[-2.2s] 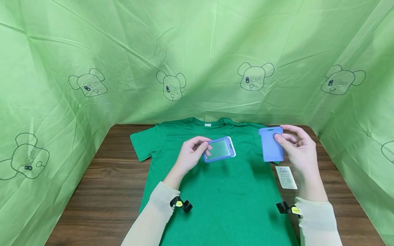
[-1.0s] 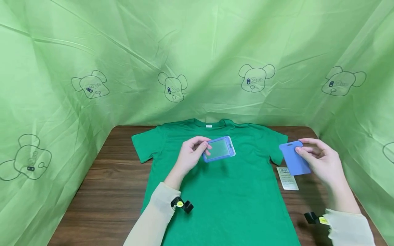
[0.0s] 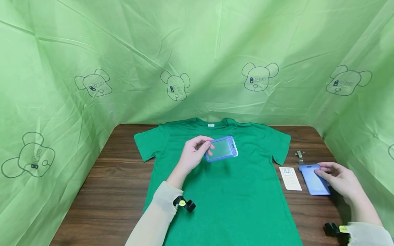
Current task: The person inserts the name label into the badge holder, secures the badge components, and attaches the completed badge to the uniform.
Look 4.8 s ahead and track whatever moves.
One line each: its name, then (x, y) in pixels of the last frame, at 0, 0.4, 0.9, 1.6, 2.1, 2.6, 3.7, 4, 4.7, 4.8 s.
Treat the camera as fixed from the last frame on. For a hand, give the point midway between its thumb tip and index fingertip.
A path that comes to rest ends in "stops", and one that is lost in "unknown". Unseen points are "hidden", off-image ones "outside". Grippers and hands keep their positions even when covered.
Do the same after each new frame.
white printed ID card: (291, 178) (291, 178) (291, 178) (291, 178) (290, 178) (290, 178) (288, 167) (280, 156) (260, 146) (259, 146)
right hand: (317, 170) (319, 170) (308, 169) (290, 177) (290, 179) (289, 180) (286, 164) (279, 150) (262, 139) (262, 139)

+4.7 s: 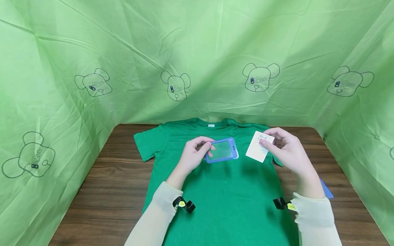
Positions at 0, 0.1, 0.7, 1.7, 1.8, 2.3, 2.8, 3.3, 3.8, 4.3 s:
white printed ID card: (260, 147) (259, 147) (252, 148) (242, 145) (242, 145) (239, 146) (236, 147) (231, 149) (229, 150) (228, 150)
right hand: (263, 140) (262, 140) (258, 143) (251, 145) (250, 145) (247, 147) (245, 148) (240, 149) (239, 149) (236, 145)

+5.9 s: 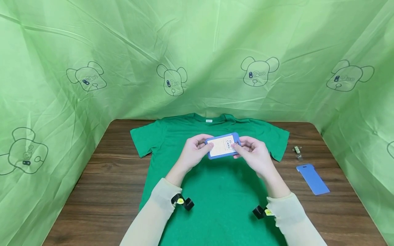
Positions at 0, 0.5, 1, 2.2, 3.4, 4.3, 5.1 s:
right hand: (233, 144) (233, 144) (233, 144) (234, 146) (248, 148) (305, 160) (314, 170)

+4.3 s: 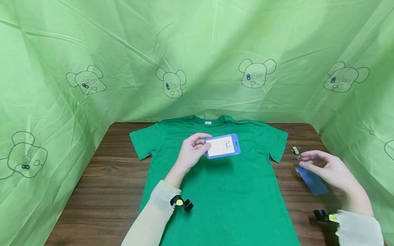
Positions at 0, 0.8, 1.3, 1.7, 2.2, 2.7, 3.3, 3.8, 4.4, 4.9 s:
solid blue badge back plate: (312, 180) (312, 179) (310, 179) (309, 178) (308, 176) (306, 177) (302, 173) (301, 167) (289, 163) (283, 157)
right hand: (304, 161) (313, 171) (306, 172) (307, 174) (304, 174) (304, 174) (298, 166) (297, 159) (291, 155) (293, 154)

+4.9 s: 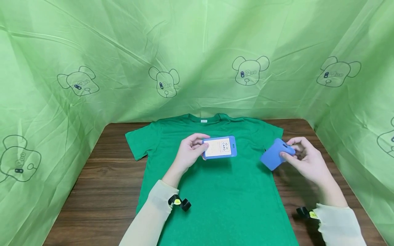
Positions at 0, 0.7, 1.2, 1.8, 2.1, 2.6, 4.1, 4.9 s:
blue badge holder frame with clear window: (219, 148) (219, 148) (219, 148) (220, 148) (221, 149) (222, 152) (226, 155) (221, 151)
solid blue badge back plate: (276, 154) (266, 155) (263, 153) (261, 149) (255, 151) (250, 153) (243, 155) (248, 152)
left hand: (208, 142) (208, 142) (208, 142) (209, 143) (210, 144) (212, 145) (216, 147) (211, 144)
right hand: (287, 150) (274, 147) (275, 149) (275, 147) (269, 148) (263, 150) (256, 152) (261, 149)

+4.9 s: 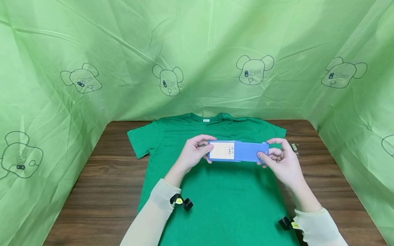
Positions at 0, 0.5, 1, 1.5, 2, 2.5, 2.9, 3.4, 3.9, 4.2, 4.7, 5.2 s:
blue badge holder frame with clear window: (224, 151) (224, 151) (228, 153) (231, 154) (233, 155) (233, 154) (233, 154) (226, 150) (226, 149) (228, 151) (234, 154) (235, 153)
solid blue badge back plate: (252, 152) (251, 152) (246, 154) (242, 156) (240, 156) (240, 155) (241, 155) (253, 150) (254, 150) (250, 151) (241, 154) (238, 154)
left hand: (214, 144) (214, 143) (217, 145) (221, 147) (222, 147) (222, 147) (223, 147) (216, 143) (215, 142) (217, 144) (223, 147) (221, 145)
right hand: (264, 149) (264, 150) (259, 151) (254, 152) (252, 153) (252, 153) (253, 152) (266, 148) (268, 147) (263, 148) (253, 151) (255, 150)

